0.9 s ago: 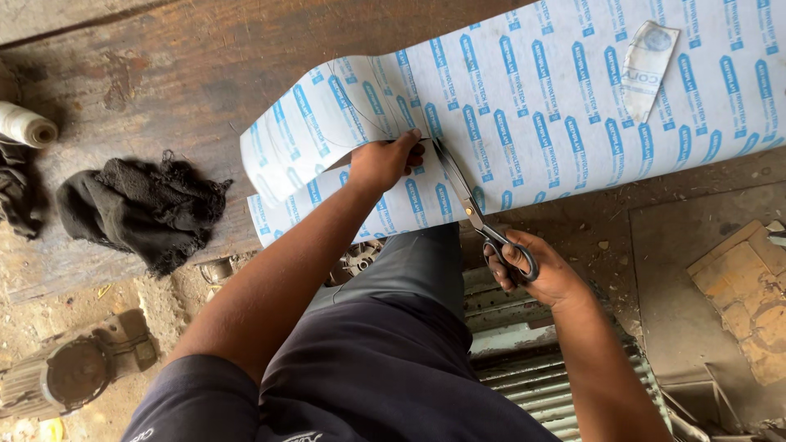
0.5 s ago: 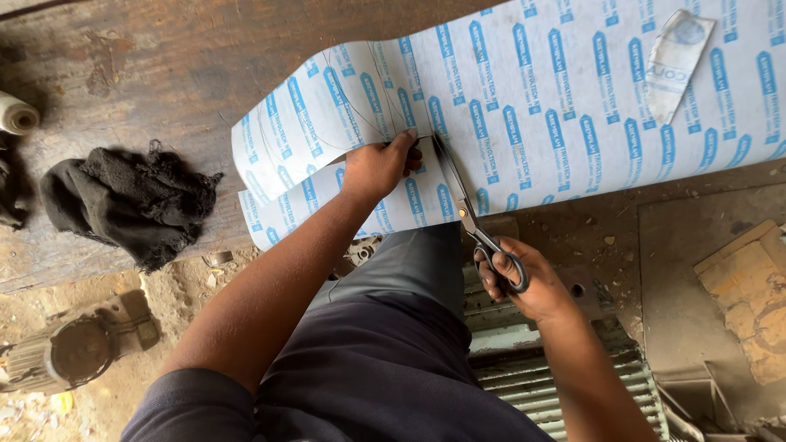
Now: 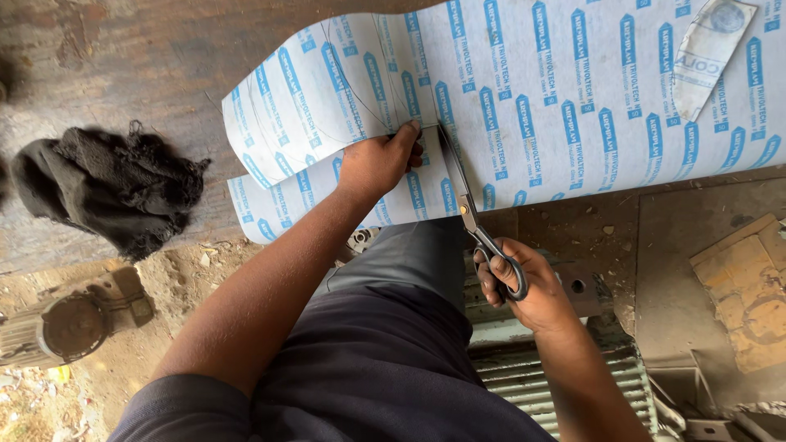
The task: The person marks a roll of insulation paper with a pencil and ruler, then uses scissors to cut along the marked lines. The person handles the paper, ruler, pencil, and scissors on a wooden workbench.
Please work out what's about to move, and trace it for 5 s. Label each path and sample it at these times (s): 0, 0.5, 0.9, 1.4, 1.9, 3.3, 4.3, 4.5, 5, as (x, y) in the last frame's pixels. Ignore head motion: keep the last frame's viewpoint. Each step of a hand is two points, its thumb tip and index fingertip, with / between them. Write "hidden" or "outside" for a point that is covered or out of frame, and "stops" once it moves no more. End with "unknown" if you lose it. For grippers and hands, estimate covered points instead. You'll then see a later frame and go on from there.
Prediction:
large black-handled scissors: (468, 212) (469, 211) (468, 205) (466, 209) (469, 206) (470, 197) (468, 202) (466, 202) (473, 196)
right hand: (496, 258)/(480, 260) (487, 261)/(482, 263) (488, 255)/(478, 255) (492, 260)/(474, 260) (485, 259)/(479, 260) (480, 249)/(476, 249) (483, 254)/(473, 253) (477, 256)/(471, 256) (477, 253)/(477, 249)

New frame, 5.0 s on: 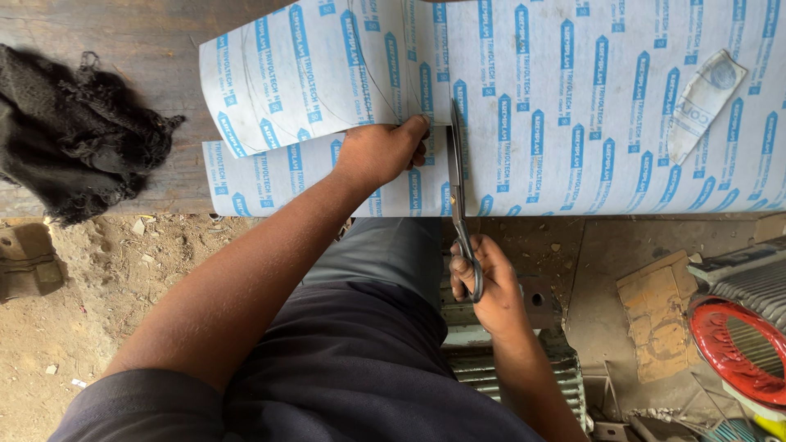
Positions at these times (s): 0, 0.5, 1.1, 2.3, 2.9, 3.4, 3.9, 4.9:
large black-handled scissors: (458, 201) (460, 195) (457, 190) (461, 167) (460, 155) (460, 148) (459, 141) (463, 120)
white insulation paper sheet with blue print: (505, 108) (507, 107) (514, 109) (522, 109) (522, 109) (522, 109) (523, 111) (534, 110)
right hand: (455, 259)/(454, 254) (456, 253)/(457, 249) (454, 242)/(455, 241) (457, 217)/(459, 222) (456, 205)/(459, 211) (455, 194)/(456, 202) (452, 186)/(457, 195) (455, 161)/(458, 170)

